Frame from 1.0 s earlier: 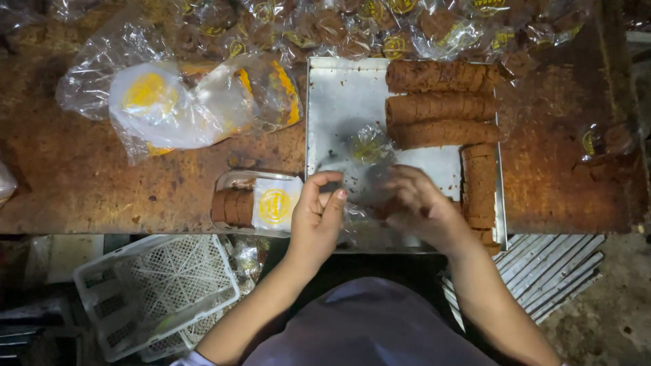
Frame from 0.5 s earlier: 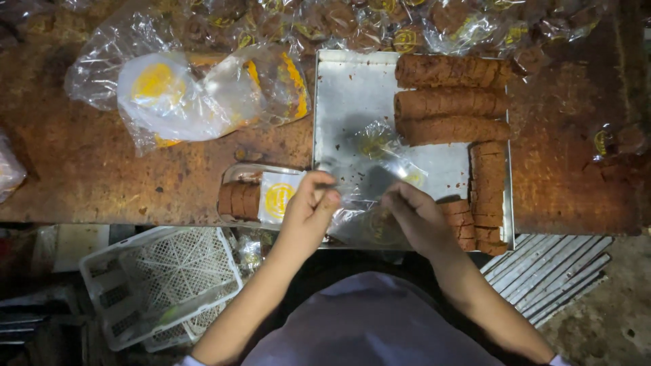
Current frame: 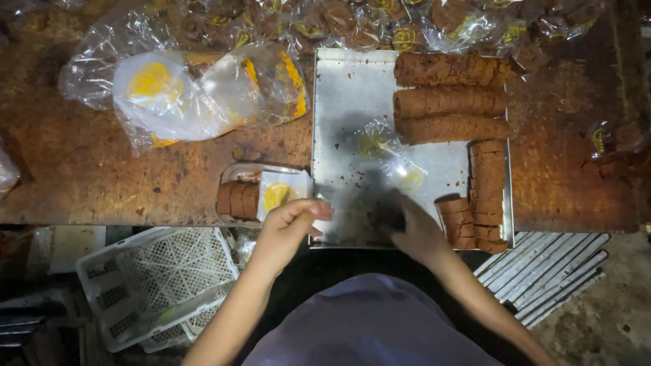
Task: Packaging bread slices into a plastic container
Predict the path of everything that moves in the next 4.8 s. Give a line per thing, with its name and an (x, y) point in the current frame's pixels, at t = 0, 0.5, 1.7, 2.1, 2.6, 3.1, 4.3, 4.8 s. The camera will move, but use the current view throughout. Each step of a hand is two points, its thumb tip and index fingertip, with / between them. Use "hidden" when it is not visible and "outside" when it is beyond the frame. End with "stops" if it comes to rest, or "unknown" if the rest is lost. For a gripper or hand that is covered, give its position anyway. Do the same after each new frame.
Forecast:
clear wrapper with yellow logo: (354, 219) (360, 202) hidden hidden hidden hidden hidden hidden
brown bread slice: (392, 216) (373, 216) hidden hidden hidden hidden hidden hidden
brown bread slice: hidden hidden (413, 178) (420, 197) hidden hidden hidden hidden
brown bread slice: hidden hidden hidden hidden (430, 232) (415, 176) hidden hidden
clear wrapper with yellow logo: hidden hidden hidden hidden hidden hidden (424, 199) (396, 205)
left hand: (317, 208)/(327, 206) (353, 206)/(369, 192) (366, 193)/(388, 181) (413, 217)/(425, 196) (404, 179)/(402, 170) (399, 197)/(414, 181) (377, 174)/(380, 179) (387, 193)/(384, 195)
right hand: (390, 231)/(389, 200) (359, 217)/(358, 201) (404, 190)/(430, 158) (406, 209)/(408, 178) (437, 243)/(412, 224) (422, 182)/(445, 168) (442, 201)/(450, 181) (398, 234)/(405, 216)

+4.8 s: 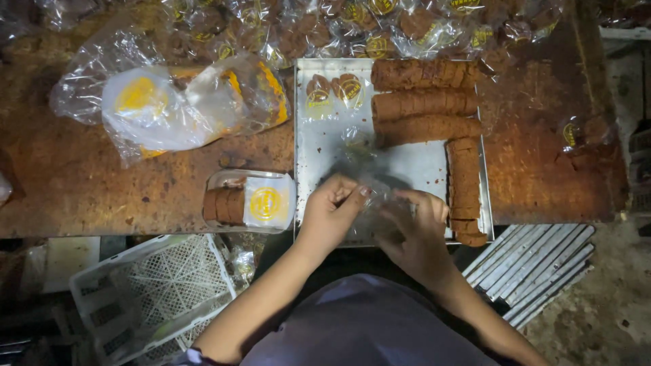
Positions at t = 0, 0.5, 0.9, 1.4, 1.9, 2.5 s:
clear wrapper with yellow logo: (374, 201) (372, 210) (349, 210) (340, 208) (337, 163) hidden
brown bread slice: hidden hidden (406, 232) (363, 205) (360, 188) (336, 150)
left hand: (365, 190)/(363, 192) (306, 180)/(314, 172) (319, 198)/(308, 185) (327, 210)/(328, 201) (344, 200)/(346, 172) (284, 195)/(297, 178)
right hand: (378, 229)/(383, 211) (392, 216)/(387, 217) (421, 217)/(417, 195) (389, 204)/(376, 186) (348, 205)/(348, 169) (359, 142)/(360, 110)

